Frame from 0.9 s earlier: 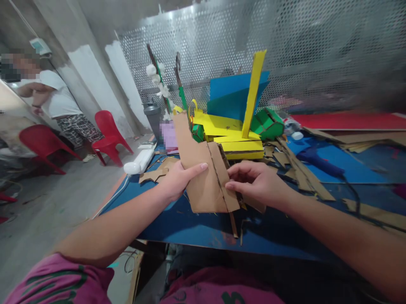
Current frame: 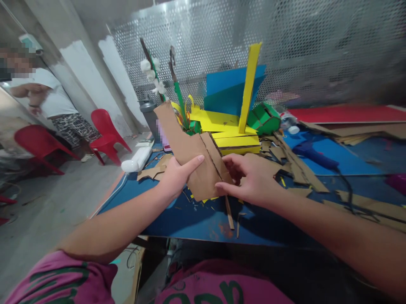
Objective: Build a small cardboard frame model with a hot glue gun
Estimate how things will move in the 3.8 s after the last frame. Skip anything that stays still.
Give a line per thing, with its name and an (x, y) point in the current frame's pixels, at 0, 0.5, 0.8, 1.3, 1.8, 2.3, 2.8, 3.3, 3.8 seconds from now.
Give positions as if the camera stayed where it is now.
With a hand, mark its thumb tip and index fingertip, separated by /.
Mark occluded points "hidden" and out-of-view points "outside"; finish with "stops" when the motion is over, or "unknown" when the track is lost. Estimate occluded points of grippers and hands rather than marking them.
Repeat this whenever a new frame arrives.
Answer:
notched flat cardboard piece: (189, 155) (189, 154) (188, 152) (186, 157) (179, 157) (175, 154) stops
cardboard frame model: (216, 157) (217, 155) (215, 153) (208, 152) (202, 149) (197, 146) (196, 147) (196, 144) (196, 143)
red and yellow scissors: hidden hidden hidden hidden (221, 172) (221, 172) (221, 172) (253, 166) (260, 162)
left hand: (205, 156)/(199, 147) (203, 156)/(200, 148) (205, 155)/(199, 144) (192, 147)/(193, 147) (180, 140)/(187, 142) (175, 140)/(184, 139) (176, 140)/(182, 138) (174, 139)/(183, 138) (173, 138)/(182, 136)
right hand: (215, 186)/(219, 167) (219, 179)/(220, 160) (217, 181)/(218, 162) (229, 170)/(225, 149) (252, 147)/(250, 146) (287, 133)/(288, 135) (280, 158)/(278, 157) (269, 172)/(259, 165) (283, 168)/(279, 166)

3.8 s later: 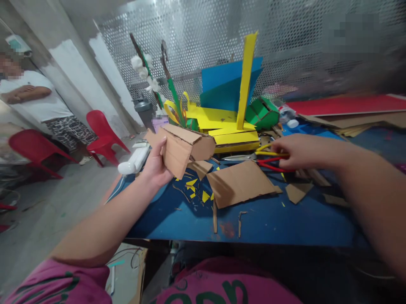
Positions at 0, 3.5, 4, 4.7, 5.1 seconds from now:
red and yellow scissors: (259, 158) (254, 177) (250, 177) (244, 176) (243, 176)
left hand: (169, 137)/(178, 135) (165, 135)/(173, 136) (162, 132)/(167, 132) (162, 133)/(166, 134) (160, 134)/(163, 133)
right hand: (282, 163)/(279, 161) (251, 186)/(274, 186) unknown

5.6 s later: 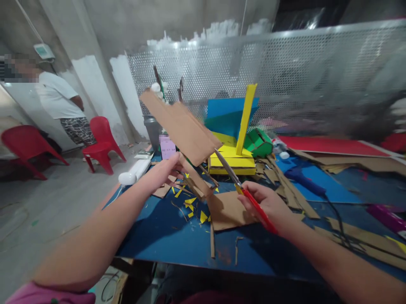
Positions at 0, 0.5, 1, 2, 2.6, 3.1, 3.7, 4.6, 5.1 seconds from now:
notched flat cardboard piece: (185, 131) (194, 88) (217, 67) (219, 69) (215, 78) (215, 89) (218, 88) (221, 99) (217, 104)
cardboard frame model: (193, 179) (192, 198) stops
red and yellow scissors: (241, 189) (245, 179) (243, 167) stops
left hand: (182, 151)/(186, 169) (220, 127)/(206, 149) (230, 120)/(213, 129) (229, 124)/(221, 127) (228, 121)/(222, 123) (232, 119)/(228, 119) (234, 120)/(231, 120) (234, 126)/(232, 126) (228, 122)/(227, 124)
right hand: (230, 200)/(242, 202) (231, 187)/(242, 190) (230, 174)/(237, 182) (228, 173)/(241, 182) (228, 173)/(242, 183) (228, 174)/(236, 184) (230, 172)/(242, 185) (236, 174)/(246, 184) (230, 175)/(243, 183)

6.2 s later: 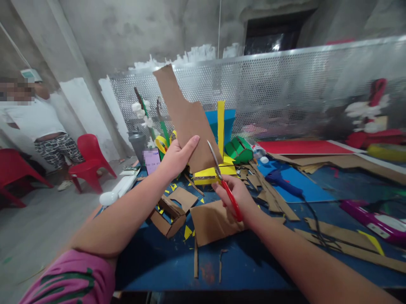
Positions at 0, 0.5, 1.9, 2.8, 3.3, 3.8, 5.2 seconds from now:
notched flat cardboard piece: (190, 124) (191, 123) (189, 121) (195, 132) (197, 129) (194, 126) (191, 128)
left hand: (199, 136)/(202, 138) (200, 135)/(203, 137) (196, 132)/(197, 134) (202, 137)/(206, 138) (208, 141)/(209, 141) (206, 139)/(207, 139) (202, 135)/(200, 134)

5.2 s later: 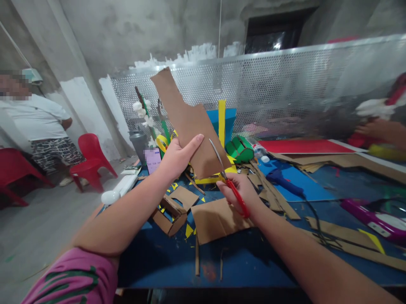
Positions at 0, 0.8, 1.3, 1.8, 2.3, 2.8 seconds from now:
notched flat cardboard piece: (192, 127) (202, 137) (202, 138) (199, 135) stops
left hand: (203, 134)/(201, 133) (210, 140)/(211, 139) (214, 143)/(213, 141) (212, 142)/(209, 139) (209, 138)/(206, 137) (205, 135)/(204, 135)
right hand: (214, 185)/(227, 191) (210, 185)/(224, 188) (212, 183)/(219, 187) (217, 185)/(228, 192) (221, 183)/(233, 192) (216, 182)/(230, 190)

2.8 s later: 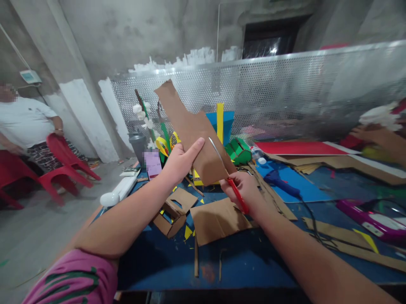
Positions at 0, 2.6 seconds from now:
right hand: (215, 184)/(228, 192) (209, 193)/(219, 192)

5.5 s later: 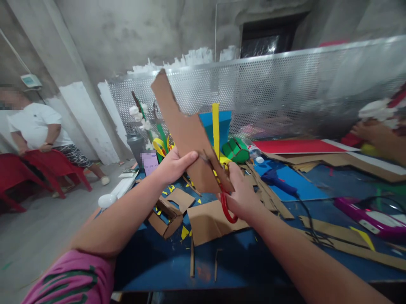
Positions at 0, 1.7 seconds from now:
notched flat cardboard piece: (190, 139) (206, 155)
left hand: (196, 152)/(201, 150) (218, 165)/(217, 157)

